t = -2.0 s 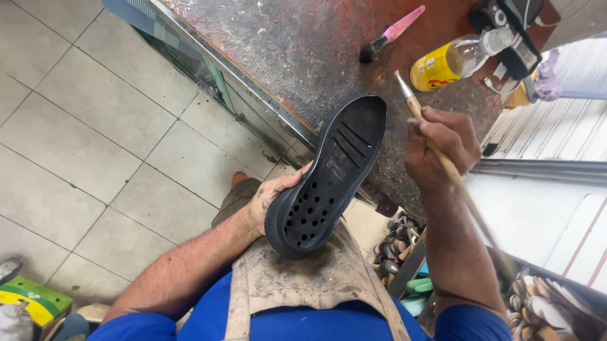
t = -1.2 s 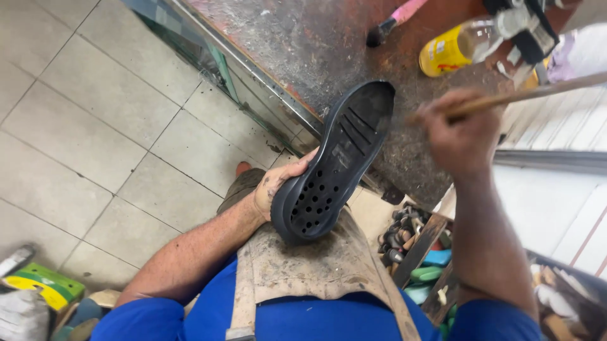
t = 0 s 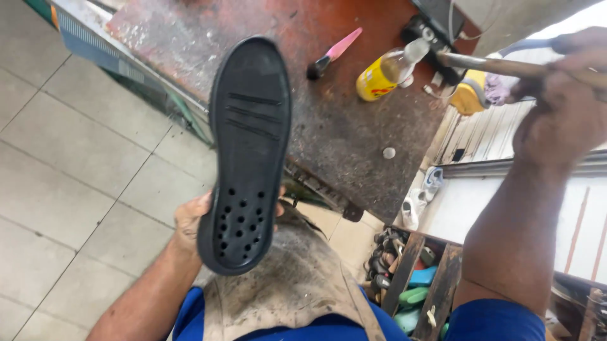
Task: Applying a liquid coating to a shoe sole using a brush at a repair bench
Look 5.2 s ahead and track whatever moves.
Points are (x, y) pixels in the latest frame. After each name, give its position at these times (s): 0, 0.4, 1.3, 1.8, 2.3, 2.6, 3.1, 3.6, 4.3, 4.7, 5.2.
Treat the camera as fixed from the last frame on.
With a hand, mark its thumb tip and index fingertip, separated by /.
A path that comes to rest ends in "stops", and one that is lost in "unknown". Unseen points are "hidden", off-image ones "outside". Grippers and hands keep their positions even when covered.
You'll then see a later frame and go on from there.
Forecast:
black shoe sole: (247, 156) (239, 170) (255, 153) (247, 171) (178, 231) (161, 249) (156, 245) (193, 241) (172, 278) (145, 250) (112, 196)
long wooden-handled brush: (541, 72) (532, 6) (399, 145) (316, 233) outside outside outside (238, 320) (180, 317) (164, 298) (65, 134)
left hand: (208, 203)/(269, 176) (214, 220)/(267, 187) (235, 216)/(262, 188) (208, 260)/(231, 242) outside/(136, 313) outside/(104, 335) outside/(103, 336) (132, 332)/(150, 302) outside (68, 332)/(96, 307) (3, 245)/(53, 208)
right hand: (542, 83)/(552, 69) (474, 27)/(471, 27) unknown

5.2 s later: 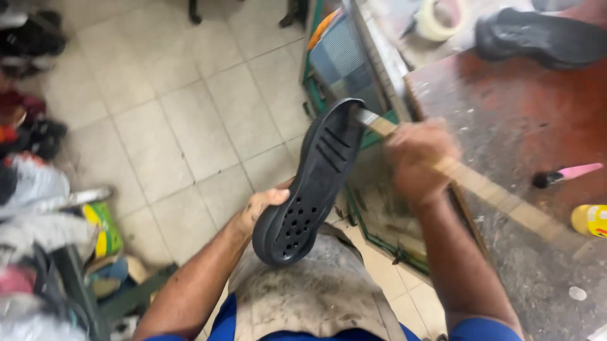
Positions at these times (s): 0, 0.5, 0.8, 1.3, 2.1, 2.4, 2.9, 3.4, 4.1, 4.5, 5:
black shoe sole: (311, 183) outside outside outside outside outside outside hidden hidden hidden hidden
black shoe sole: (543, 40) (543, 40) (543, 40) (543, 40) (396, 50) (400, 72) (419, 150) (432, 254) (436, 288) (441, 291) (448, 288)
long wooden-handled brush: (465, 177) (474, 145) (465, 123) (533, 228) outside outside outside outside outside outside outside
left hand: (287, 192)/(313, 181) outside outside outside (468, 10)/(473, 23) (424, 46)/(449, 47) (444, 105)/(467, 146) (474, 210)/(487, 236) (480, 252)/(481, 269) (489, 252)/(486, 264) (503, 253)/(495, 261)
right hand: (410, 165)/(385, 167) (433, 127)/(444, 127) (432, 99)/(455, 95) (522, 205)/(530, 202) outside outside outside outside (568, 262)/(586, 268) (565, 251)/(577, 260) (560, 260)/(563, 264)

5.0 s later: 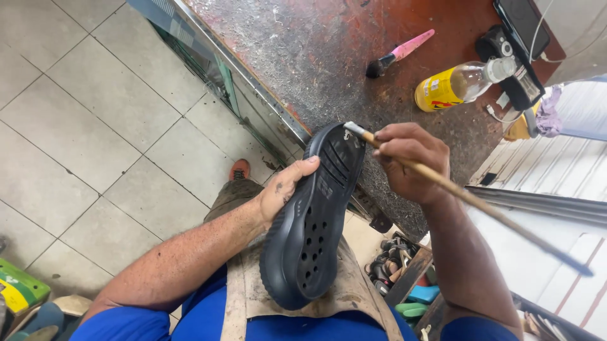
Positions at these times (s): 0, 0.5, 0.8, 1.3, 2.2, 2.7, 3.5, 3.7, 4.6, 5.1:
black shoe sole: (315, 213) (318, 218) (304, 208) (303, 207) (306, 207) (307, 213) (279, 248) (259, 259) (253, 266) (288, 274)
long wooden-handled brush: (460, 192) (478, 159) (442, 186) (453, 190) (469, 179) (483, 196) (457, 256) (415, 221) (433, 288) outside
left hand: (329, 162)/(337, 171) (336, 164)/(340, 160) (316, 157)/(332, 168) (308, 153)/(330, 169) (316, 161)/(335, 167) (309, 169)/(329, 166) (275, 265)/(264, 205) (245, 269)/(250, 218) (210, 272)/(233, 253) (256, 273)/(309, 256)
right hand: (376, 149)/(381, 152) (403, 160)/(415, 163) (370, 157)/(381, 161) (388, 153)/(403, 159) (393, 153)/(406, 159) (407, 144)/(420, 152) (354, 228)/(365, 230) (340, 214)/(353, 225) (332, 230)/(343, 227) outside

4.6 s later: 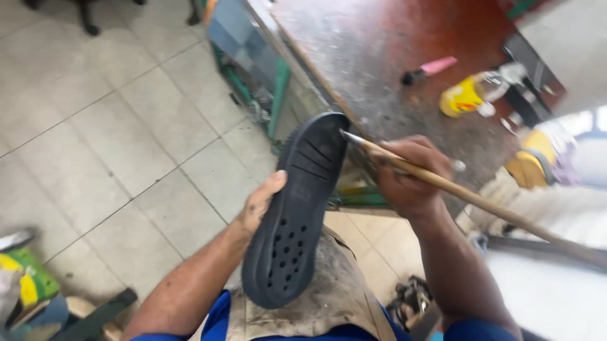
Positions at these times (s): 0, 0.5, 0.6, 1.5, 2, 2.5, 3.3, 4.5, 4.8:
black shoe sole: (296, 208) (336, 204) (346, 198) (331, 183) (332, 172) (333, 187) (333, 188) (325, 200) (327, 198)
long wooden-handled brush: (460, 192) outside outside outside (507, 131) (455, 137) (426, 225) (465, 174) (441, 224)
left hand: (264, 200)/(285, 187) (310, 186)/(351, 189) (317, 191)/(352, 180) (298, 176)/(312, 149) (295, 160)/(321, 125) (289, 170)/(320, 145) (278, 164)/(321, 149) (281, 178)/(309, 154) (287, 182)/(316, 155)
right hand: (376, 152)/(386, 147) outside outside/(606, 48) outside (510, 143)/(507, 127) (398, 134)/(410, 134) (367, 220)/(374, 217) (410, 133)/(423, 137) (367, 196)/(373, 196)

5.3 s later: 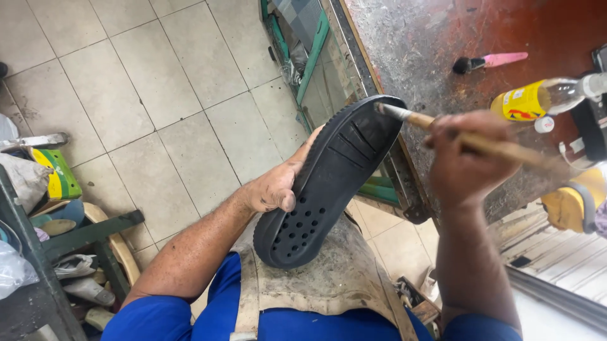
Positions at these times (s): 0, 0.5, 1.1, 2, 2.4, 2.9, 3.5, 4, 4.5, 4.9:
black shoe sole: (328, 180) (328, 176) (326, 174) (385, 161) (418, 151) (402, 144) (410, 129) (318, 153) (271, 162) (262, 169)
long wooden-handled brush: (484, 145) (484, 175) (483, 167) outside outside outside (551, 152) (459, 169) (398, 224) (363, 201)
left hand: (287, 219)/(331, 127) (279, 207)/(325, 125) (282, 191)/(326, 124) (339, 165)/(387, 142) (354, 142)/(390, 122) (364, 198)/(344, 106) (377, 174)/(367, 86) (285, 124)/(318, 109) (235, 127)/(266, 122) (227, 126)/(263, 124)
right hand: (430, 133)/(443, 138) (407, 150)/(418, 155) (412, 131)/(420, 146) outside outside outside (488, 141)/(507, 137) (394, 157)/(407, 158) (327, 194)/(330, 202) (299, 164)/(304, 177)

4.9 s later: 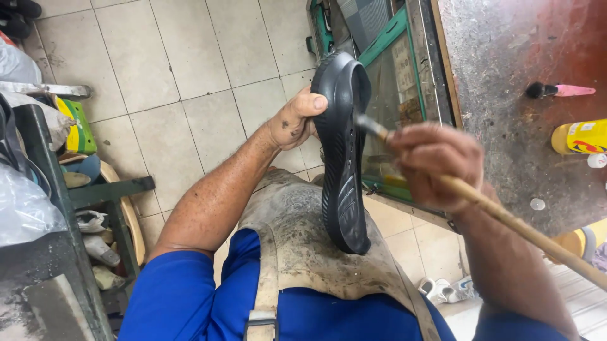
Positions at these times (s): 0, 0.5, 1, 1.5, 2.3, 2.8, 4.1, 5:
black shoe sole: (343, 152) (322, 147) (328, 137) (363, 147) (379, 144) (376, 152) (380, 153) (384, 151)
long wooden-handled brush: (474, 196) (455, 173) (451, 203) (493, 203) (492, 196) (501, 173) (514, 215) (517, 208)
left hand: (324, 104)/(350, 108) (303, 97)/(329, 111) (315, 81)/(341, 98) (354, 87)/(369, 107) (374, 87)/(378, 115) (378, 89)/(389, 115) (374, 93)/(393, 110) (383, 92)/(392, 118)
right hand: (407, 152)/(408, 165) (387, 175)/(386, 175) (374, 186)/(371, 194) (421, 192)/(426, 197) (432, 195)/(441, 192) (435, 154)/(443, 160) (439, 193)/(439, 204) (448, 217)/(448, 219)

